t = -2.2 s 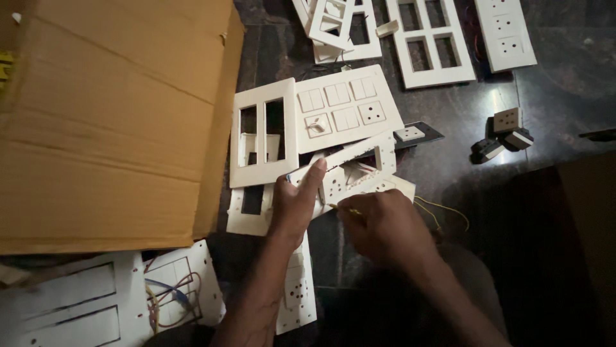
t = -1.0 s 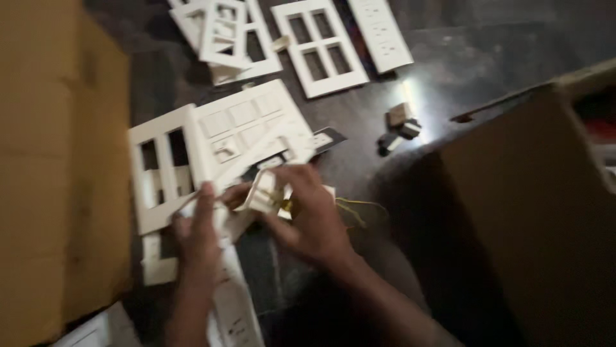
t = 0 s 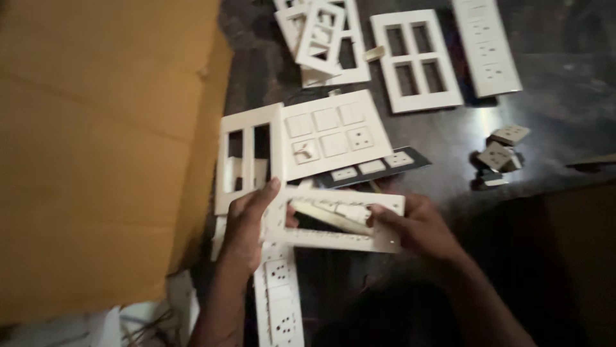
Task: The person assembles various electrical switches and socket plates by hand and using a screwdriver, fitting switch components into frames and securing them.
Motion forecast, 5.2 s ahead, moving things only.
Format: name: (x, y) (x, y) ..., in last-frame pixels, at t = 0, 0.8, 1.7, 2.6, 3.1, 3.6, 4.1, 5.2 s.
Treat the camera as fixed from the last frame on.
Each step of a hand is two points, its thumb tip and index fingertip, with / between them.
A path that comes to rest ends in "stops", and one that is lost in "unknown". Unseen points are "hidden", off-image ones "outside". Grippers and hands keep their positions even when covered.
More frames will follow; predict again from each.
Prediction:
yellow screwdriver: hidden hidden hidden hidden (401, 197) (388, 192) (348, 218) (310, 215)
long white mounting frame: (332, 219) (350, 157) (263, 170) (235, 170) (235, 170) (235, 170) (235, 170) hidden
cream socket plate with yellow wire: (332, 212) (332, 212) (332, 212) (385, 199) (380, 202) (378, 191) (396, 210) (396, 210)
narrow white two-socket board: (280, 297) (280, 297) (280, 297) (280, 297) (308, 282) (319, 269) (284, 280) (249, 222)
left hand: (279, 189)/(288, 196) (264, 200)/(243, 179) (237, 208)/(229, 182) (261, 216)/(212, 196) (308, 248)/(290, 239) (315, 248)/(307, 256) (286, 234)/(287, 236) (224, 195)/(275, 183)
right hand: (372, 213)/(369, 217) (377, 206)/(372, 205) (243, 201)/(245, 207) (382, 210)/(373, 203) (395, 222)/(404, 199) (378, 212)/(394, 194) (335, 230)/(334, 231) (306, 228)/(311, 214)

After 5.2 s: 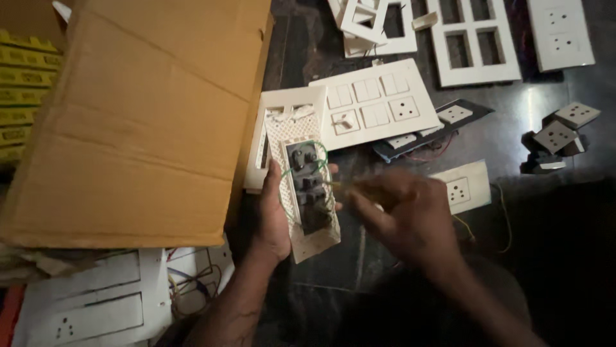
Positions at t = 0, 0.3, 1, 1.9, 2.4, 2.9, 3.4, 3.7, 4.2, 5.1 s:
yellow screwdriver: (354, 187) (355, 188) (358, 189) (347, 187) (348, 190) (343, 191) (344, 190) (366, 181) (385, 169) hidden
narrow white two-socket board: (305, 183) (307, 185) (304, 181) (313, 190) (322, 196) (315, 198) (317, 199) (314, 206) (333, 212) (320, 218)
white six-opening cover plate: (372, 104) (372, 104) (372, 104) (372, 104) (372, 104) (372, 104) (372, 104) (372, 104) (372, 104) (384, 97)
dark six-module switch panel: (372, 103) (372, 103) (372, 103) (372, 103) (372, 103) (372, 103) (372, 103) (372, 103) (372, 103) (382, 97)
left hand: (267, 161)/(317, 154) (273, 162)/(320, 157) (271, 159)/(316, 152) (296, 163)/(310, 155) (298, 166)/(315, 163) (291, 164)/(311, 165) (288, 166)/(313, 168) (289, 165)/(311, 164) (305, 174)/(329, 176) (344, 234)/(317, 186)
right hand: (350, 200)/(355, 187) (347, 198)/(352, 187) (349, 199)/(354, 189) (358, 193)/(358, 189) (358, 192)/(364, 190) (358, 190)/(367, 199) (359, 192)/(360, 193) (369, 203)/(366, 191) (352, 175)/(355, 183) (375, 141)/(380, 114)

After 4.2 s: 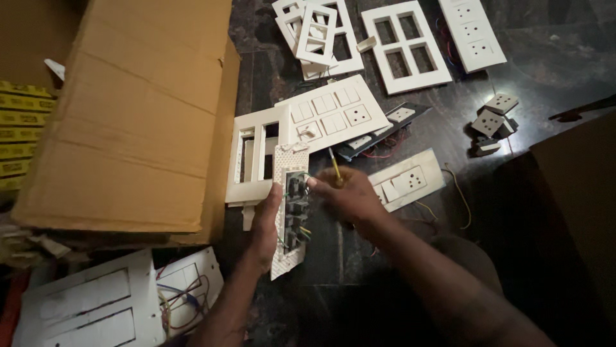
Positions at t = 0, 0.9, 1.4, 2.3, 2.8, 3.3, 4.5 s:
yellow screwdriver: (337, 172) hidden hidden (329, 186) (342, 145) (317, 208) (299, 199)
narrow white two-socket board: (292, 210) (290, 225) (285, 218) (292, 244) stops
white six-opening cover plate: (330, 114) (331, 116) (340, 96) (286, 197) (294, 198) (281, 177) (297, 178)
dark six-module switch panel: (329, 114) (330, 116) (337, 107) (286, 197) (294, 198) (280, 185) (297, 184)
left hand: (271, 189)/(296, 190) (319, 240)/(289, 201) (321, 226)/(286, 192) (225, 172)/(249, 162) (234, 182)/(264, 183) (215, 184)/(236, 178) (272, 187)/(271, 207)
right hand: (310, 181)/(315, 189) (332, 153)/(330, 129) (365, 109)/(370, 109) (321, 205)/(321, 191) (340, 161)/(339, 151) (314, 223)/(314, 203) (307, 221)/(304, 199)

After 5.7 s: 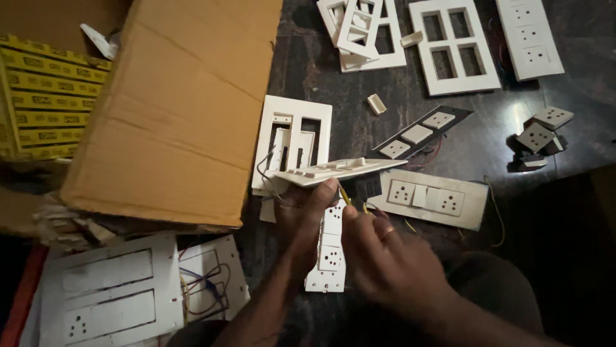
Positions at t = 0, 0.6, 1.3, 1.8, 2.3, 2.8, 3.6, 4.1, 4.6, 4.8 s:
yellow screwdriver: (346, 200) (370, 195) (374, 205) (377, 220) (380, 235) (384, 248) (384, 248) hidden hidden hidden
white six-opening cover plate: (339, 171) (331, 177) (335, 171) (339, 169) (338, 165) (431, 108) (384, 119) stops
dark six-module switch panel: (339, 178) (331, 181) (326, 176) (331, 174) (325, 170) (319, 190) (306, 194) (311, 203) stops
left hand: (332, 182)/(330, 183) (354, 207)/(352, 193) (355, 213)/(346, 191) (351, 209)/(350, 196) (346, 205)/(329, 191) (288, 199)/(282, 197) (244, 169)/(244, 161) (241, 164)/(273, 170) (231, 161)/(276, 173) (222, 161)/(258, 156)
right hand: (356, 247)/(357, 206) (372, 203)/(379, 202) (371, 211)/(370, 206) (356, 220)/(366, 181) (362, 223)/(354, 198) (464, 153)/(448, 150) (383, 185)/(387, 192) (370, 268)/(370, 256) (365, 254)/(364, 233) (371, 245)/(373, 234)

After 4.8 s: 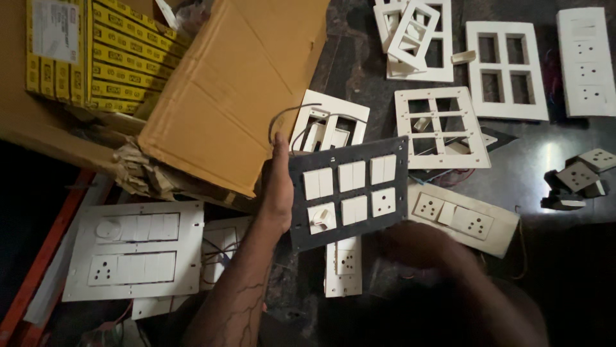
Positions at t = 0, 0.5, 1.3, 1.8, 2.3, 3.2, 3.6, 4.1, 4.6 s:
yellow screwdriver: hidden (459, 176) (459, 166) (475, 164) (504, 168) (487, 166) (490, 161) stops
narrow white two-socket board: (344, 247) (344, 247) (344, 247) (344, 247) (342, 235) (335, 235) (335, 230) stops
dark six-module switch panel: (349, 194) (365, 204) (378, 178) (394, 155) (426, 132) (406, 142) (405, 144) (404, 147) (401, 147)
left hand: (273, 138)/(304, 140) (292, 140)/(327, 162) (318, 148)/(331, 150) (332, 159)/(332, 158) (336, 215)/(325, 213) (344, 215)/(344, 207) (345, 220)/(346, 213) (349, 217)/(348, 211) (355, 217)/(353, 214)
right hand: (391, 250)/(395, 241) (446, 174)/(428, 196) (440, 163)/(429, 175) (460, 158)/(446, 173) (490, 153)/(479, 169) (474, 151)/(460, 165) (472, 151)/(458, 165) stops

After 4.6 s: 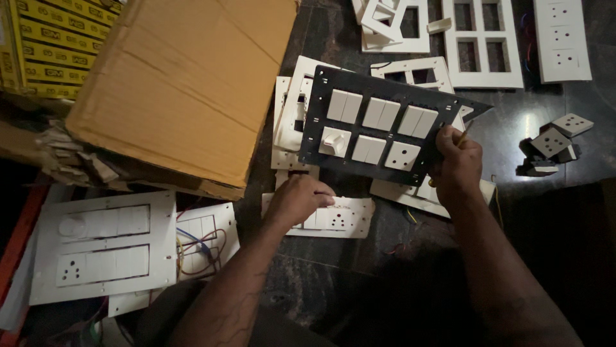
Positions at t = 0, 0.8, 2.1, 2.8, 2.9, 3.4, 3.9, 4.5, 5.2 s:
yellow screwdriver: (463, 136) (461, 136) (468, 131) (492, 140) (486, 136) (398, 144) (383, 148) (377, 168) hidden
dark six-module switch panel: (377, 127) (376, 131) (382, 124) (424, 91) (413, 99) (332, 144) (332, 133) (332, 143) (327, 143)
left hand: (334, 202)/(333, 199) (336, 200)/(334, 197) (337, 206)/(332, 198) (338, 217)/(330, 207) (340, 217)/(333, 207) (343, 212)/(328, 215) (340, 196)/(325, 179) (346, 211)/(327, 201) (336, 205)/(321, 197)
right hand: (444, 126)/(432, 144) (442, 125)/(432, 148) (449, 125)/(433, 136) (484, 123)/(466, 136) (472, 127)/(454, 139) (377, 151)/(379, 161) (372, 161)/(381, 170) (361, 185)/(375, 194) (357, 192)/(367, 189)

